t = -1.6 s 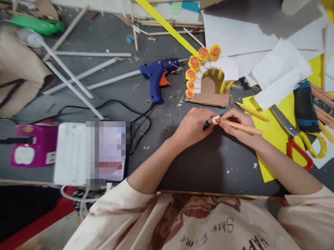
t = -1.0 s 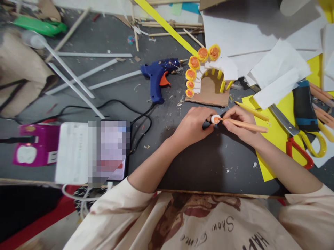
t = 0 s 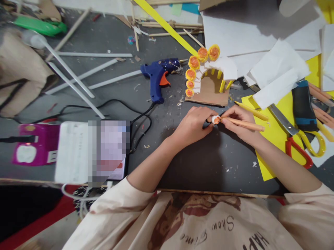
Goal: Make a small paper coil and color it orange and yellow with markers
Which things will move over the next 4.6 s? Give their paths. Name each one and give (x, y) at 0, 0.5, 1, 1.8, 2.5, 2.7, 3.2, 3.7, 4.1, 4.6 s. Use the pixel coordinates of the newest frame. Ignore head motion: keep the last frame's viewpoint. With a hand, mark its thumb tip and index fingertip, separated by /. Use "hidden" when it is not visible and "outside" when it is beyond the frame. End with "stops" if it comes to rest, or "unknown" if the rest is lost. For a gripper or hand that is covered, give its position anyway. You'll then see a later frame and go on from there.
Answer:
small white and orange paper coil: (216, 120) (216, 120) (216, 120) (216, 121) (217, 122) (217, 122) (216, 120) (214, 114) stops
orange marker: (242, 124) (244, 124) (241, 125) (241, 128) (244, 125) (244, 125) (250, 124) (242, 102) stops
yellow marker: (252, 111) (252, 111) (252, 111) (252, 111) (252, 111) (252, 111) (252, 111) (252, 111) (249, 105) (224, 124)
left hand: (209, 123)/(216, 118) (209, 123)/(216, 118) (209, 124)/(217, 119) (210, 124)/(217, 120) (210, 125)/(217, 124) (210, 125)/(218, 123) (209, 124)/(217, 120) (208, 118)/(212, 114) (208, 117)/(212, 114) (208, 115)/(210, 112)
right hand: (220, 120)/(225, 122) (222, 121)/(226, 123) (220, 121)/(222, 122) (219, 127)/(219, 126) (220, 123)/(223, 125) (221, 123)/(224, 125) (225, 117)/(231, 122) (252, 104)/(242, 90) (249, 109)/(252, 100) (225, 122)/(214, 121)

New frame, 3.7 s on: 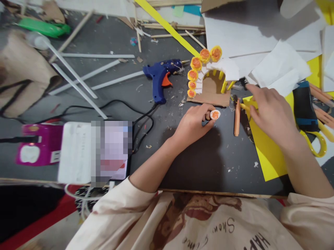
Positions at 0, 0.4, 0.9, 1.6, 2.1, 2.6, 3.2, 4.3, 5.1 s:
yellow marker: (246, 108) (251, 106) (226, 125) (243, 122) (240, 126) (241, 124) (240, 125) (248, 121) (239, 125)
left hand: (210, 119)/(213, 114) (210, 118)/(213, 114) (209, 115)/(212, 112) (208, 119)/(215, 115) (209, 120)/(217, 115) (209, 120)/(216, 117) (209, 120)/(216, 115) (208, 120)/(212, 115) (218, 122)/(212, 120)
right hand: (253, 104)/(244, 91) (250, 109)/(253, 100) (227, 123)/(216, 121) (229, 113)/(224, 117) (218, 122)/(223, 123) (219, 120)/(224, 123) (217, 121)/(225, 124) (230, 111)/(222, 111) (217, 122)/(219, 114)

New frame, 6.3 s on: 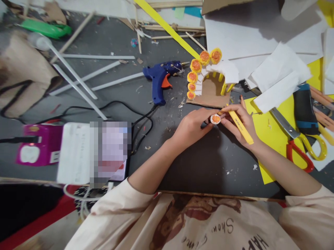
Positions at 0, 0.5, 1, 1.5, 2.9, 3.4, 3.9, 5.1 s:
right hand: (221, 121)/(222, 113) (222, 119)/(224, 111) (220, 124)/(224, 124) (220, 124)/(226, 126) (224, 119)/(229, 122) (224, 120)/(229, 124) (224, 121)/(230, 126) (219, 123)/(221, 123)

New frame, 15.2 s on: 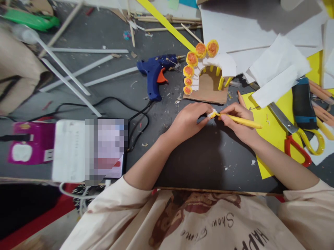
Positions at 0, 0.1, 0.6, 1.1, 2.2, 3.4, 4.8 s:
right hand: (219, 115)/(222, 117) (220, 114)/(222, 117) (221, 113)/(224, 117) (221, 114)/(219, 108) (219, 118)/(221, 120) (219, 116)/(220, 118) (220, 115)/(222, 117)

